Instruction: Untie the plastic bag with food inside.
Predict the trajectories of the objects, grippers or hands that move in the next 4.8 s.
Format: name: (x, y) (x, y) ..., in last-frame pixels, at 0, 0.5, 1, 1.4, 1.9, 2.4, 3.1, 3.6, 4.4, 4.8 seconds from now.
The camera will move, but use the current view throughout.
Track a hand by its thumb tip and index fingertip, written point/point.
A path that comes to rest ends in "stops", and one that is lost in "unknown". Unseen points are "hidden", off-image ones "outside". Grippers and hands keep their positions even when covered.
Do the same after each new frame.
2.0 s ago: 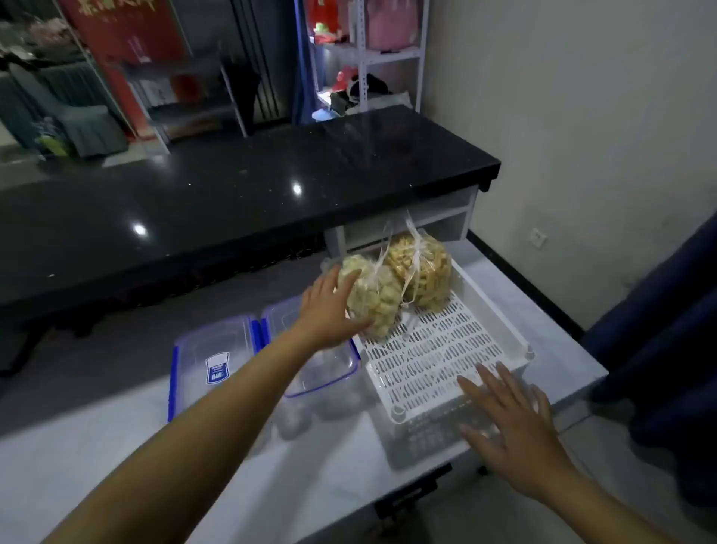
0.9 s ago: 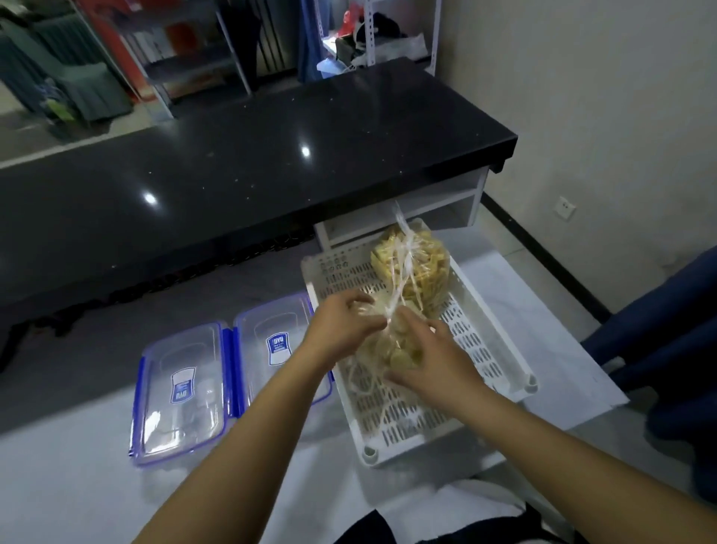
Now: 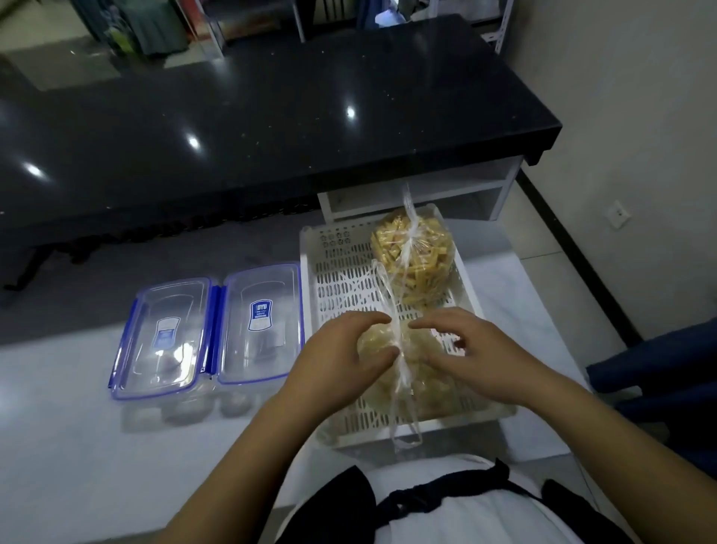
plastic bag of white puffs: (406, 372) (404, 378) (402, 378) (397, 349) (401, 360) (413, 364) (392, 346) (403, 368) (397, 350) (402, 357)
left hand: (397, 349)/(391, 316) (397, 353)/(392, 341) (379, 331)/(382, 338) (355, 335)/(356, 340) (397, 348)/(404, 323) (387, 320)/(392, 317) (326, 315)/(326, 308) (363, 361)/(354, 362) (291, 302)/(323, 288) (252, 291)/(297, 229)
right hand: (419, 351)/(405, 322) (410, 354)/(402, 347) (408, 332)/(404, 335) (450, 319)/(445, 320) (401, 347)/(400, 337) (417, 326)/(421, 324) (455, 300)/(458, 303) (434, 349)/(450, 355) (526, 270)/(508, 266) (608, 198)/(507, 220)

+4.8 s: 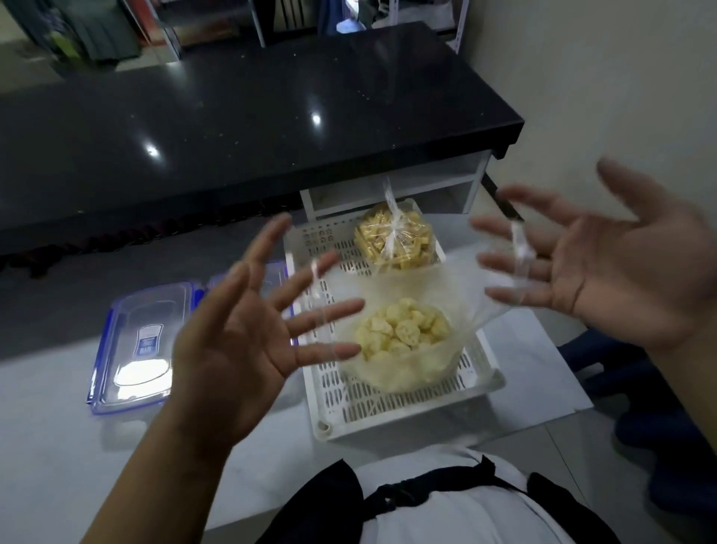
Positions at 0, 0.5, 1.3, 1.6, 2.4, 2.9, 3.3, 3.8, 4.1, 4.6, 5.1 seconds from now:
plastic bag of white puffs: (403, 334) (408, 357) (410, 352) stops
plastic bag of yellow sticks: (394, 238) (394, 238) (397, 247) (398, 254) (369, 272) (376, 272) (363, 271) (354, 272) (352, 268) (355, 263) (372, 245)
left hand: (269, 268)/(300, 214) (286, 323)/(327, 268) (373, 246)/(372, 220) (386, 227)/(386, 223) (339, 266)/(338, 265) (366, 251)/(366, 247) (318, 241)/(321, 239) (310, 211)/(309, 218) (256, 215)/(269, 217) (256, 172)/(291, 165) (310, 162)/(314, 151)
right hand: (577, 175)/(489, 201) (555, 245)/(479, 265) (419, 243)/(420, 217) (400, 229)/(397, 221) (381, 247)/(376, 237) (372, 249)/(373, 249) (409, 219)/(407, 219) (359, 234)/(370, 238) (408, 192)/(408, 204) (443, 125)/(407, 122) (482, 93)/(439, 115)

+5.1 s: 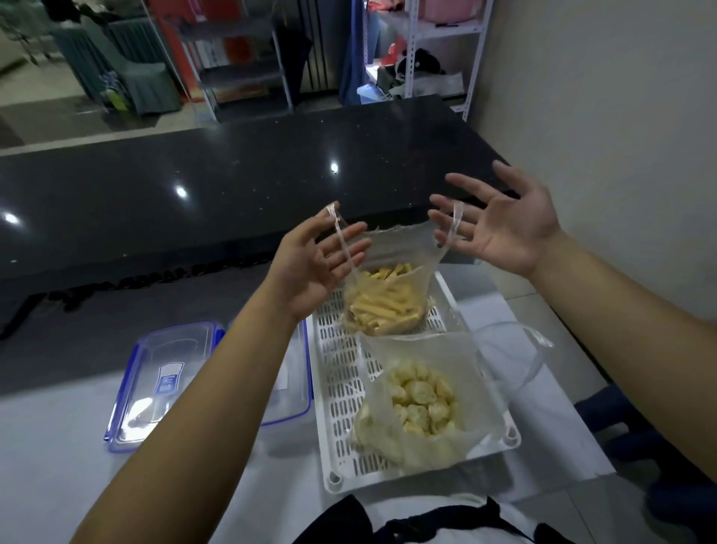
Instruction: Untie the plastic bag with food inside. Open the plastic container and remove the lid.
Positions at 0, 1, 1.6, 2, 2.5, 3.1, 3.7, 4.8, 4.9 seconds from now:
clear container with blue latches: (162, 393) (162, 393) (162, 393) (134, 421) (68, 490) (115, 493) (130, 479) stops
clear lid with blue rim: (167, 380) (167, 380) (167, 380) (141, 405) (77, 474) (116, 476) (102, 484) outside outside
left hand: (336, 222)/(338, 210) (292, 446)/(240, 388) (171, 450)/(138, 380) (131, 484)/(124, 407) (10, 502)/(4, 449) (24, 520)/(52, 487) outside/(43, 483) outside outside
right hand: (491, 168)/(452, 183) (308, 396)/(290, 326) (179, 460)/(181, 387) (149, 474)/(161, 403) (106, 481)/(133, 429) (155, 497)/(159, 474) outside/(109, 486) outside outside

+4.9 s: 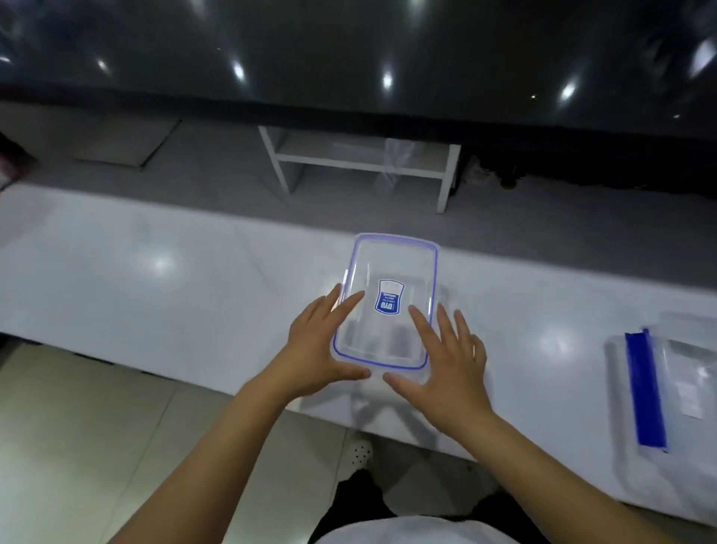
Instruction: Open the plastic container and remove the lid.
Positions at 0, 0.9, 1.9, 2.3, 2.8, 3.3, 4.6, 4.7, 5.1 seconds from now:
clear container with blue latches: (681, 393) (681, 393) (656, 346) (616, 306) stops
clear lid with blue rim: (389, 299) (353, 306) stops
left hand: (374, 370)/(358, 287) (439, 338)/(426, 261) (713, 436)/(669, 334) (662, 375)/(615, 284) outside outside outside outside outside
right hand: (378, 369)/(411, 303) (472, 364)/(510, 307) outside (682, 398)/(690, 317) outside outside outside outside outside

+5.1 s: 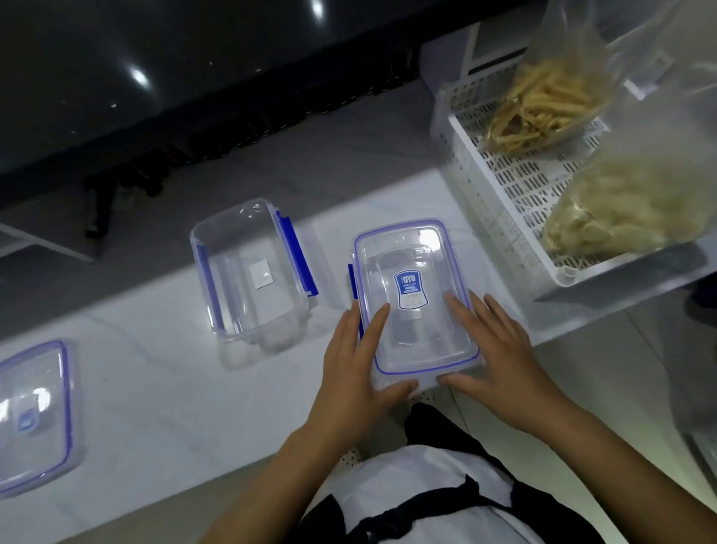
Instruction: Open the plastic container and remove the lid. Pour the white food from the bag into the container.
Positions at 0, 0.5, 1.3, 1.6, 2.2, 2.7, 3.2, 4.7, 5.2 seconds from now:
plastic bag of white puffs: (627, 200) (627, 200) (627, 200) (627, 200) (627, 200) (627, 200) (627, 200) outside (650, 112)
clear lid with blue rim: (412, 293) (386, 201) (14, 411) (26, 409) (33, 395) (33, 395) (33, 395) (33, 395) hidden
left hand: (420, 380)/(384, 303) (406, 286)/(359, 213) (25, 497)/outside (14, 494)/outside outside (329, 479)/(305, 378) (590, 372)/(668, 281) outside outside
right hand: (435, 377)/(451, 294) (423, 283)/(422, 195) (34, 479)/(25, 404) (25, 481)/(32, 409) (13, 488)/(16, 411) (410, 506)/(471, 425) outside outside outside

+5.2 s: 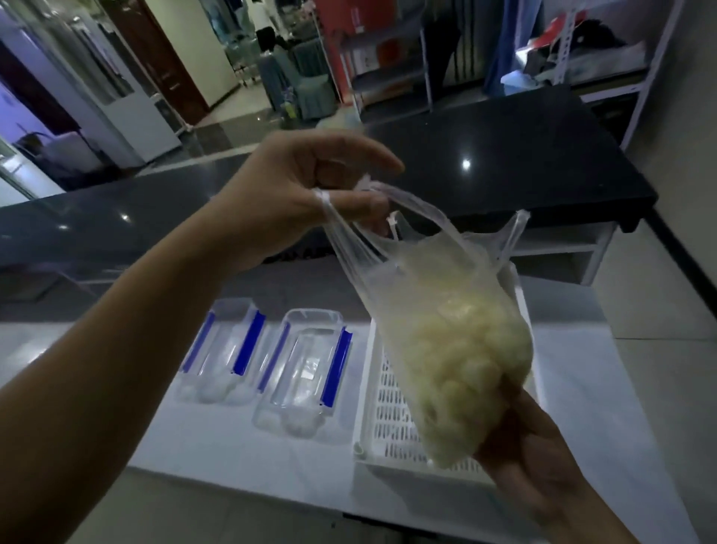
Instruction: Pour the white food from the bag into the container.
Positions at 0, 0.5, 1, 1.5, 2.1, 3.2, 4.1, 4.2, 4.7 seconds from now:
plastic bag of white puffs: (454, 348) (388, 374) (375, 366) (378, 362) (375, 354) (368, 357) (352, 351) (349, 349) (350, 339)
left hand: (374, 207)/(391, 168) (224, 294)/(250, 252) (224, 303)/(224, 269) (237, 328)/(233, 304) (244, 334)/(240, 315) (252, 343)/(246, 328) (252, 347)/(248, 335) (250, 346)/(246, 333) (255, 351)/(251, 340)
right hand: (488, 375)/(449, 363) (378, 387)/(386, 356) (345, 363)/(364, 337) (335, 347)/(352, 323) (331, 338)/(351, 314) (331, 341)/(352, 296) (306, 328)/(317, 295) (297, 324)/(312, 290) (291, 316)/(296, 280)

